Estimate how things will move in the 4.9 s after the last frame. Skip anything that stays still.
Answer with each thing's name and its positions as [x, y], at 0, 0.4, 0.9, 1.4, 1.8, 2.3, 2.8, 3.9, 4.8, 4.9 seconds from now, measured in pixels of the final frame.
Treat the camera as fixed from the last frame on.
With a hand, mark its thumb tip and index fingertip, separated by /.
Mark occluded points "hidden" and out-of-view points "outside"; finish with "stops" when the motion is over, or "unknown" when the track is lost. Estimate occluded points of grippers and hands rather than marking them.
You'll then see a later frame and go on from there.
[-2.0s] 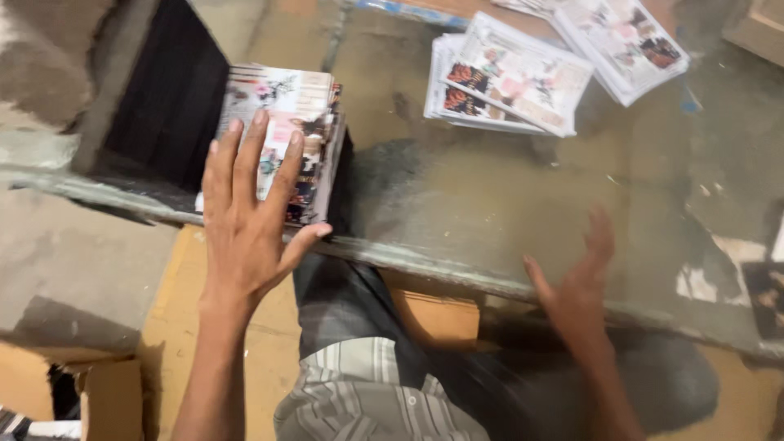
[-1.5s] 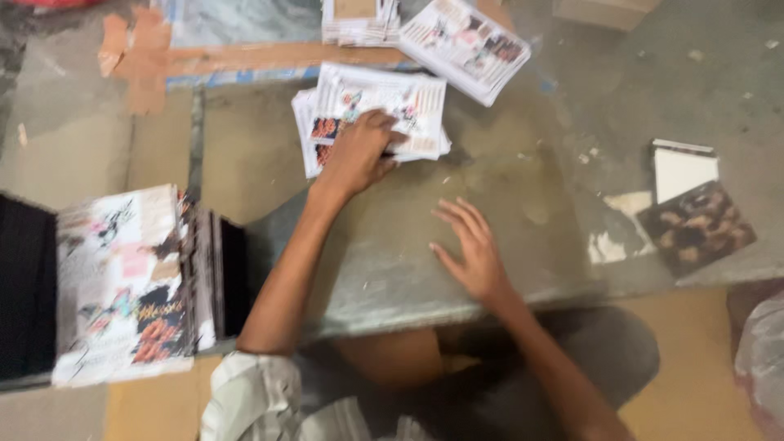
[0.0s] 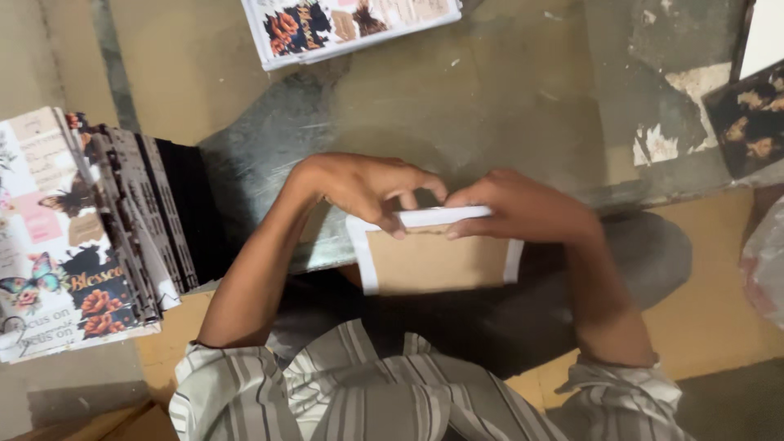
floral paper-wrapped cardboard cover: [439, 251] [446, 226] [452, 163] [447, 160] [455, 171] [451, 172] [432, 217] [443, 167] [409, 165] [413, 163]
left hand: [395, 238]/[443, 188] [410, 224]/[438, 177] [406, 165]/[434, 125] [408, 164]/[425, 140] [453, 195]/[438, 127] [445, 145]/[422, 97] [372, 156]/[388, 118] [413, 171]/[433, 142] [378, 179]/[341, 125] [398, 158]/[374, 109]
right hand: [451, 234]/[447, 220] [466, 204]/[464, 182] [481, 148]/[469, 126] [446, 185]/[469, 129] [458, 194]/[510, 137] [423, 208]/[513, 120] [483, 220]/[481, 219] [463, 170]/[462, 145] [418, 218]/[462, 141] [410, 220]/[468, 133]

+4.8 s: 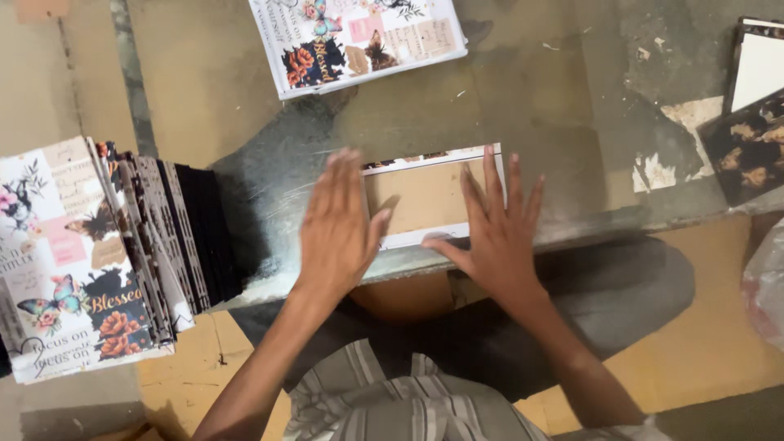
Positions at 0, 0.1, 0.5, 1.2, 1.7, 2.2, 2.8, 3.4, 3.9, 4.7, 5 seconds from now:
floral paper-wrapped cardboard cover: [423, 198] [426, 195] [449, 212] [438, 219] [429, 222] [427, 205] [446, 159] hidden hidden [391, 237] [392, 226]
left hand: [388, 209]/[351, 158] [407, 188]/[382, 142] [405, 220]/[411, 220] [393, 160]/[410, 180] [412, 171]/[422, 157] [391, 181]/[395, 173] [310, 202]/[330, 187] [307, 206]/[315, 190] [298, 197]/[308, 184] [348, 216]/[348, 190] [390, 220]/[351, 165]
right hand: [427, 245]/[468, 170] [419, 248]/[474, 162] [486, 196]/[521, 154] [491, 155]/[474, 169] [473, 170]/[467, 170] [481, 167]/[476, 158] [523, 130]/[493, 118] unknown

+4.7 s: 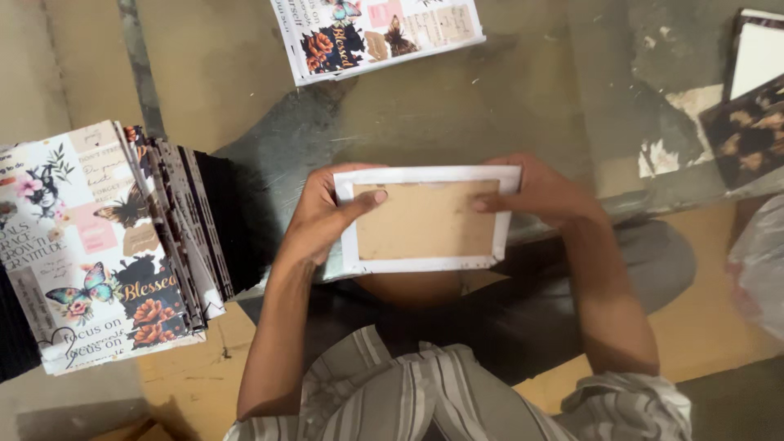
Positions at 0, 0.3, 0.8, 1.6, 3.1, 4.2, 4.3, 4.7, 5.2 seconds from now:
floral paper-wrapped cardboard cover: [425, 219] [427, 207] [426, 200] [424, 194] [436, 182] [445, 219] [461, 201] [493, 45] [466, 78]
left hand: [385, 195]/[384, 169] [426, 201]/[392, 142] [408, 204]/[374, 159] [478, 213]/[454, 159] [440, 183]/[408, 137] [409, 210]/[418, 179] [412, 198]/[415, 171] [355, 165]/[337, 132] [346, 201]/[339, 189]
right hand: [482, 205]/[470, 183] [471, 196]/[463, 181] [471, 191]/[463, 177] [478, 198]/[466, 171] [483, 187]/[472, 156] [498, 208]/[485, 179] [517, 199]/[497, 161] [484, 89]/[497, 73] outside

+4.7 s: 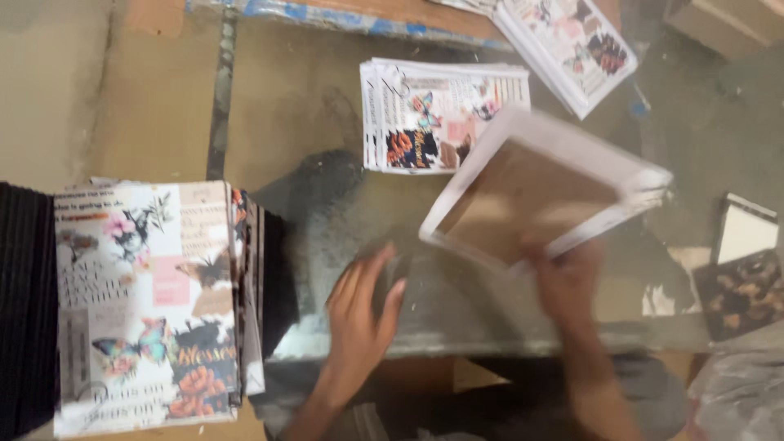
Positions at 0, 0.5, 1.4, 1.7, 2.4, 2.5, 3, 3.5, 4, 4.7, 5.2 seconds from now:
floral paper-wrapped cardboard cover: [537, 198] [511, 222] [463, 268] [455, 314] [468, 301] [471, 305] [467, 309] [465, 310] [458, 307] [439, 304] [453, 294]
left hand: [402, 286]/[391, 252] [363, 296]/[356, 280] [405, 278]/[400, 251] [419, 303]/[418, 280] [425, 295]/[453, 259] [422, 301]/[454, 258] [436, 318]/[452, 286] [431, 314]/[446, 287] [420, 325]/[379, 278] [432, 273]/[418, 240] [433, 278]/[431, 283]
right hand: [522, 233]/[535, 221] outside [536, 297]/[498, 258] [530, 307]/[511, 284] [511, 277]/[499, 258] [517, 282]/[501, 261] [479, 311]/[467, 281] [482, 320]/[507, 263] [491, 314]/[528, 271] [421, 342]/[502, 282] [473, 310]/[485, 269]

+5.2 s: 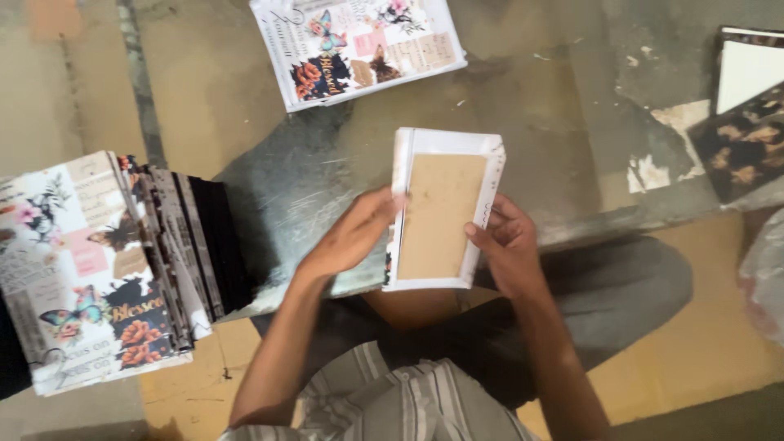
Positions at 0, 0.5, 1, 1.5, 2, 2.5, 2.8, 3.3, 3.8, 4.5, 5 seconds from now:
floral paper-wrapped cardboard cover: [440, 213] [425, 225] [424, 225] [429, 237] [437, 241] [431, 250] [433, 246] [432, 249] [415, 238] [469, 160] [461, 168]
left hand: [406, 194]/[414, 205] [382, 161]/[404, 167] [405, 161]/[425, 158] [389, 190]/[400, 178] [414, 216]/[413, 170] [398, 228]/[417, 199] [402, 161]/[417, 154] [455, 145]/[464, 123] [444, 141]/[441, 109] [418, 207]/[426, 171] [416, 203]/[421, 167]
right hand: [465, 227]/[475, 186] [463, 186]/[449, 180] [463, 195]/[450, 183] [462, 199]/[449, 186] [464, 196]/[462, 191] [433, 236]/[426, 178] [434, 230]/[427, 192] [434, 230]/[472, 176] [421, 274]/[462, 175] [508, 150]/[501, 134] [526, 134]/[500, 143]

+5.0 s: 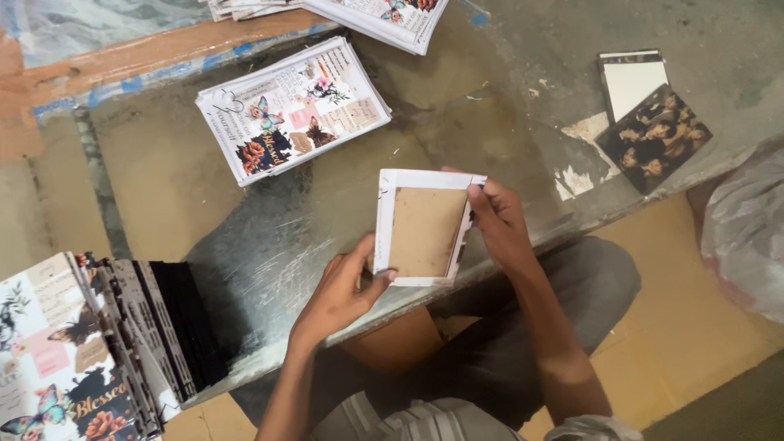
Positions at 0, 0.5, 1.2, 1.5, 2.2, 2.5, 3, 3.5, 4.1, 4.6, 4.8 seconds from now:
floral paper-wrapped cardboard cover: [425, 229] [405, 255] [404, 264] [401, 273] [395, 300] [395, 300] [392, 297] [395, 302] [392, 306] [341, 284] [19, 397]
left hand: [391, 270]/[389, 236] [359, 210]/[375, 228] [358, 223]/[376, 242] [366, 232]/[376, 238] [370, 272]/[366, 230] [385, 285]/[386, 249] [374, 274]/[373, 262] [427, 223]/[427, 194] [451, 213]/[457, 181] [310, 284]/[296, 299] outside
right hand: [474, 189]/[455, 200] [460, 200]/[431, 209] [448, 204]/[423, 213] [434, 221]/[422, 223] [420, 256]/[416, 246] [421, 285]/[416, 233] [408, 296]/[399, 254] [412, 297]/[417, 253] [410, 306]/[447, 223] [416, 288]/[461, 219] [412, 268]/[438, 214]

